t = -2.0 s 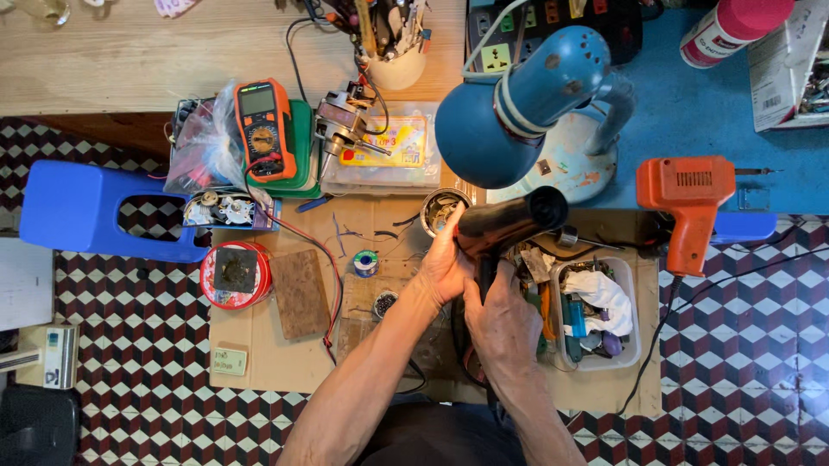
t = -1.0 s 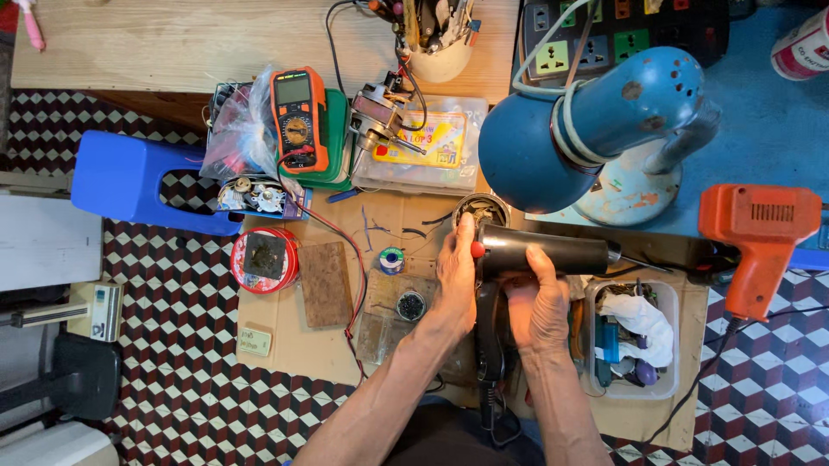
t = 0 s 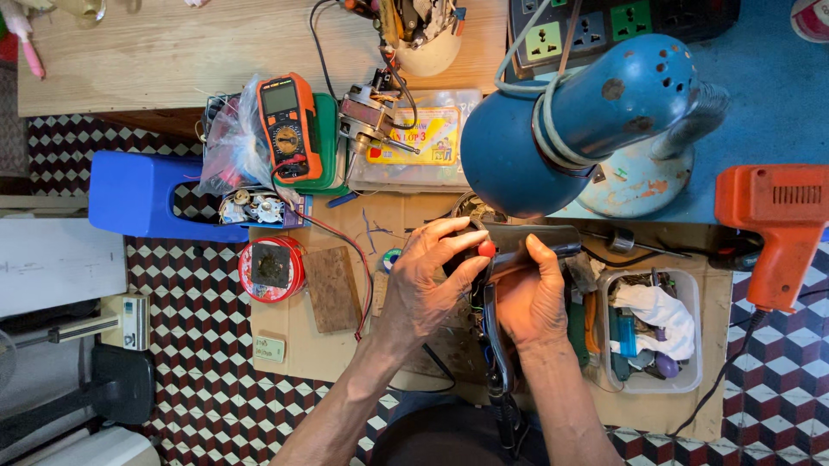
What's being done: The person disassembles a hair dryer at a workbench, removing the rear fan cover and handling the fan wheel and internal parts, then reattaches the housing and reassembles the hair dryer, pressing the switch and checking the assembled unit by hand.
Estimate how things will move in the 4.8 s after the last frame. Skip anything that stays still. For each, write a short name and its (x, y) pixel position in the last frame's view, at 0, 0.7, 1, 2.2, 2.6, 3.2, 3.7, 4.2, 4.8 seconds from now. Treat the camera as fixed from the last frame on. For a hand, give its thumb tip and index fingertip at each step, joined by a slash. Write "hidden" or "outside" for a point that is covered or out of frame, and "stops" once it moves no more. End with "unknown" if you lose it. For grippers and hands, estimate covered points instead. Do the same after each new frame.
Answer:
black hair dryer body with red button: (503, 247) (500, 252) (500, 251) (505, 266) (520, 278) (463, 302) (458, 289) (482, 277) (501, 284)
black hair dryer rear cover with grille: hidden hidden hidden hidden hidden (527, 275) (527, 275) (516, 258) (555, 318)
left hand: (483, 263)/(480, 234) (481, 266)/(477, 250) (476, 268)/(476, 250) (415, 257)/(425, 224) (467, 259)/(529, 278) (451, 264)/(493, 275) (414, 272)/(456, 268) (427, 265)/(466, 260) (441, 262)/(484, 270)
right hand: (531, 240)/(517, 223) (527, 245)/(517, 226) (528, 244)/(518, 227) (553, 252)/(528, 243) (561, 265)/(529, 261) (574, 320)/(524, 319) (548, 322)/(572, 304) (488, 273)/(536, 246) (560, 337)/(624, 273)

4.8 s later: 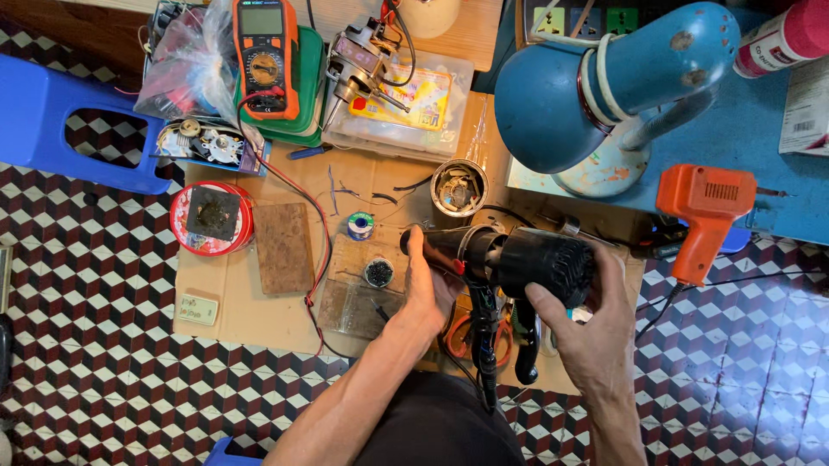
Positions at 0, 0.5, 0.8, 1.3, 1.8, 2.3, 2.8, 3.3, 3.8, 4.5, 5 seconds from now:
black hair dryer body with red button: (466, 254) (475, 251) (474, 248) (475, 248) (477, 248) (475, 236) (480, 235) (469, 235) (402, 251) (408, 259) (416, 278)
black hair dryer rear cover with grille: (545, 267) (533, 263) (533, 259) (532, 259) (530, 258) (526, 243) (533, 246) (516, 246) (386, 276) (396, 304) (401, 329)
left hand: (414, 227)/(451, 240) (426, 226)/(464, 232) (424, 226)/(463, 232) (425, 223)/(466, 232) (430, 222)/(470, 233) (469, 225)/(487, 230) (475, 227)/(494, 221) (464, 224)/(498, 225) (379, 243)/(432, 251) (384, 256)/(440, 259) (389, 264)/(443, 253)
right hand: (534, 290)/(585, 243) (523, 284)/(565, 245) (523, 283)/(574, 245) (526, 285)/(570, 243) (530, 283)/(562, 246) (533, 265)/(547, 236) (538, 270)/(558, 233) (510, 272)/(549, 230) (389, 330)/(435, 267) (383, 351)/(437, 284) (395, 372)/(437, 317)

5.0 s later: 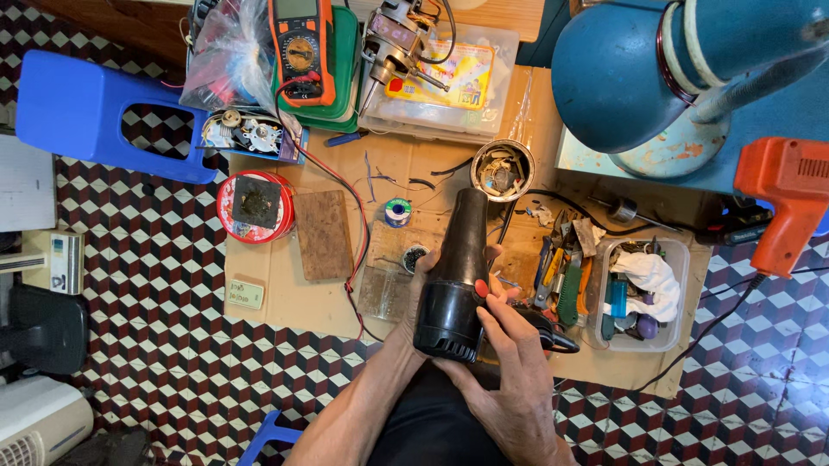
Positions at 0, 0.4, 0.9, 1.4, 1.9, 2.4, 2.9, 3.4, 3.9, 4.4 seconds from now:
black hair dryer body with red button: (460, 265) (456, 269) (454, 270) (456, 274) (460, 273) (457, 249) (440, 246) (453, 242) (473, 231) (464, 230)
black hair dryer rear cover with grille: (448, 322) (446, 326) (446, 327) (447, 329) (452, 328) (463, 295) (429, 252) (464, 222) (489, 208) (507, 191)
left hand: (432, 251)/(488, 239) (432, 253)/(491, 258) (430, 254)/(495, 255) (430, 260)/(490, 261) (431, 251)/(493, 262) (425, 249)/(487, 238) (395, 224)/(454, 226) (414, 216)/(467, 214) (436, 203)/(490, 208) (514, 242)/(532, 236)
right hand: (439, 364)/(484, 308) (441, 366)/(482, 311) (435, 372)/(494, 295) (438, 376)/(487, 297) (445, 374)/(493, 287) (475, 351)/(517, 271) (519, 324)/(533, 288) (532, 319)/(540, 291) (536, 311)/(560, 278) (540, 312)/(554, 288)

